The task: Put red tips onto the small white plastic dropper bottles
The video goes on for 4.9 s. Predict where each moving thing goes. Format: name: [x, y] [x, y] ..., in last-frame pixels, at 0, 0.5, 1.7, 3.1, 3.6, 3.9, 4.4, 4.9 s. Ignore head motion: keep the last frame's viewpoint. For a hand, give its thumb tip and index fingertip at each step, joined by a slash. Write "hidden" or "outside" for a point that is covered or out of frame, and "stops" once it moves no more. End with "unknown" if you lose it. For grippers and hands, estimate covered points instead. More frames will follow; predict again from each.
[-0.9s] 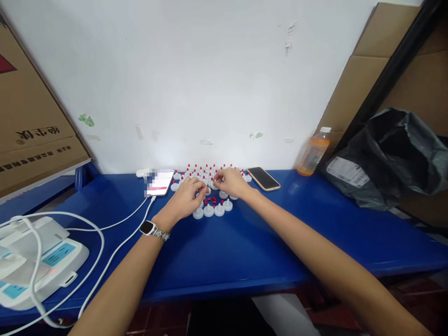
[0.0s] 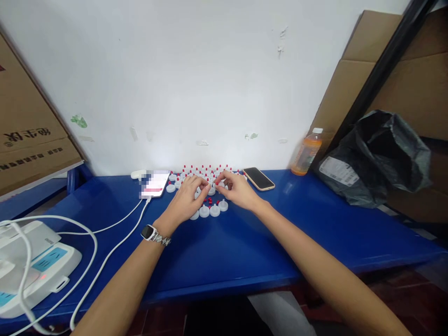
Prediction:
white plastic dropper cap: [221, 186] [218, 191] [232, 192] hidden hidden hidden hidden hidden
white plastic dropper cap: hidden hidden hidden [231, 193] [236, 185] [239, 183] [223, 190] [221, 189]
left hand: [209, 187]/[208, 191] [214, 189]/[213, 194] [212, 194]/[211, 199] [209, 192]/[211, 194] [213, 194]/[214, 198] [216, 187]/[216, 190] [219, 183]/[216, 193] [218, 179]/[214, 194]
right hand: [219, 187]/[217, 185] [215, 194]/[214, 186] [229, 193]/[230, 189] [228, 194]/[228, 193] [235, 186]/[235, 183] [234, 183]/[231, 180] [221, 190]/[221, 186] [216, 192]/[220, 186]

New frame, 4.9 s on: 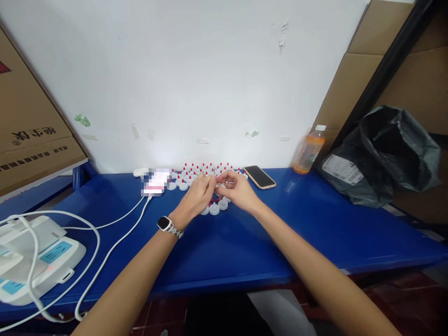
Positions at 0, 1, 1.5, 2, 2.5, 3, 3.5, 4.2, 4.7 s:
white plastic dropper cap: [220, 187] [233, 188] hidden hidden hidden hidden hidden hidden hidden
white plastic dropper cap: hidden hidden [226, 186] [221, 186] [235, 178] [227, 184] hidden hidden hidden
left hand: [216, 177]/[213, 192] [215, 192]/[217, 191] [215, 190]/[215, 193] [217, 185]/[215, 189] [199, 170]/[197, 184] [210, 190]/[211, 194] [209, 190]/[209, 195] [214, 186]/[213, 190] [212, 175]/[209, 189]
right hand: [214, 190]/[218, 184] [233, 187]/[232, 185] [224, 184]/[225, 183] [219, 188]/[217, 182] [233, 180]/[229, 176] [226, 183]/[225, 183] [216, 182]/[219, 182] [219, 187]/[213, 182] [216, 182]/[212, 179]

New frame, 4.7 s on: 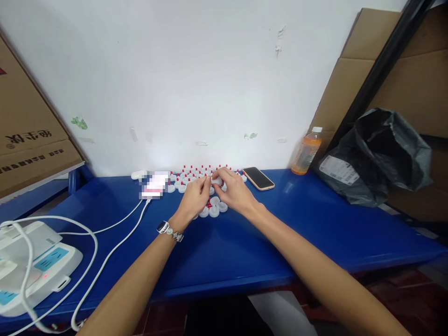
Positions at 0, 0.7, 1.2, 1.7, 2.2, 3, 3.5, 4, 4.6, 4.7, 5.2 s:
white plastic dropper cap: [216, 183] [226, 181] [221, 184] hidden hidden hidden hidden hidden hidden hidden hidden
left hand: [212, 177]/[209, 191] [200, 174]/[199, 187] [207, 198]/[209, 196] [209, 196]/[208, 197] [215, 195]/[210, 199] [207, 181]/[205, 184] [197, 183]/[203, 181] [187, 176]/[196, 180] [192, 178]/[200, 185] [193, 178]/[200, 184] [211, 190]/[210, 195]
right hand: [216, 184]/[212, 181] [225, 182]/[222, 180] [219, 183]/[217, 184] [213, 201]/[224, 202] [216, 195]/[218, 198] [219, 187]/[218, 189] [217, 195]/[217, 186] [214, 182]/[215, 180] [205, 178]/[208, 179] [209, 172]/[209, 174] [213, 194]/[211, 188]

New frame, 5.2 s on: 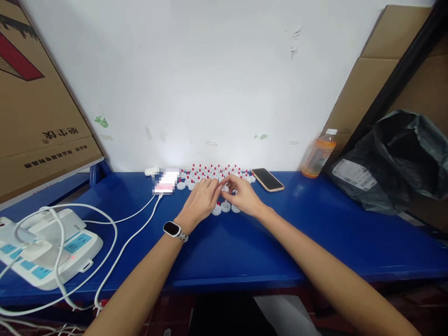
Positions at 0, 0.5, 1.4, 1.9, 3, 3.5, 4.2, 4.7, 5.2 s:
white plastic dropper cap: [225, 189] [224, 186] [229, 189] [231, 184] [221, 179] hidden hidden hidden hidden
white plastic dropper cap: hidden hidden hidden hidden hidden hidden hidden [216, 197] [218, 187]
left hand: [222, 188]/[220, 193] [218, 177]/[218, 191] [223, 187]/[221, 192] [219, 176]/[217, 190] [210, 187]/[212, 193] [203, 183]/[205, 181] [218, 180]/[220, 178] [210, 185]/[213, 184] [221, 195]/[224, 183]
right hand: [223, 192]/[221, 186] [225, 185]/[217, 185] [227, 189]/[228, 190] [231, 183]/[229, 185] [219, 176]/[218, 177] [214, 180]/[214, 181] [216, 180]/[222, 185] [219, 195]/[220, 192] [223, 187]/[224, 192]

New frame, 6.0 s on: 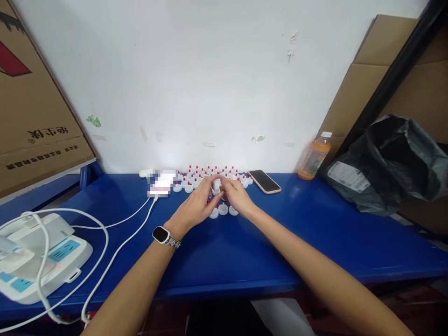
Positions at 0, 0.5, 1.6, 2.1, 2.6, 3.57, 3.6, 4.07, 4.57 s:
white plastic dropper cap: [216, 186] [191, 177] [188, 187] hidden hidden hidden hidden hidden hidden
white plastic dropper cap: hidden hidden hidden hidden [207, 176] [215, 182] [214, 180] [212, 182] hidden
left hand: [220, 193]/[221, 179] [197, 173]/[203, 178] [199, 187]/[197, 181] [194, 192]/[196, 191] [207, 185]/[206, 172] [215, 175]/[216, 180] [215, 176]/[216, 180] [215, 180]/[216, 179] unknown
right hand: [220, 175]/[225, 192] [232, 168]/[235, 186] [201, 176]/[205, 183] [198, 177]/[205, 178] [211, 169]/[216, 181] [220, 170]/[222, 189] [219, 170]/[222, 189] [218, 173]/[219, 192] [217, 179]/[222, 195]

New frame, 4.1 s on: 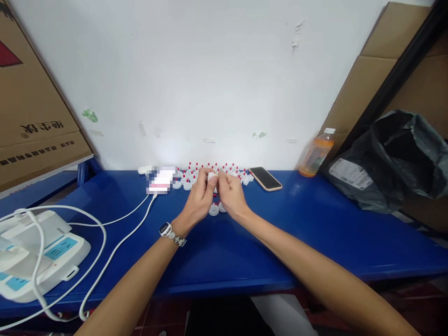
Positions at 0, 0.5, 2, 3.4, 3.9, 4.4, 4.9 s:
white plastic dropper cap: [212, 178] hidden [184, 184] hidden hidden hidden hidden
white plastic dropper cap: hidden hidden hidden [210, 178] [214, 177] [201, 174] [204, 182]
right hand: [219, 170]/[219, 189] [218, 176]/[222, 192] [206, 174]/[206, 176] [213, 169]/[221, 187] [222, 166]/[223, 187] [225, 166]/[230, 185] [213, 178]/[214, 182]

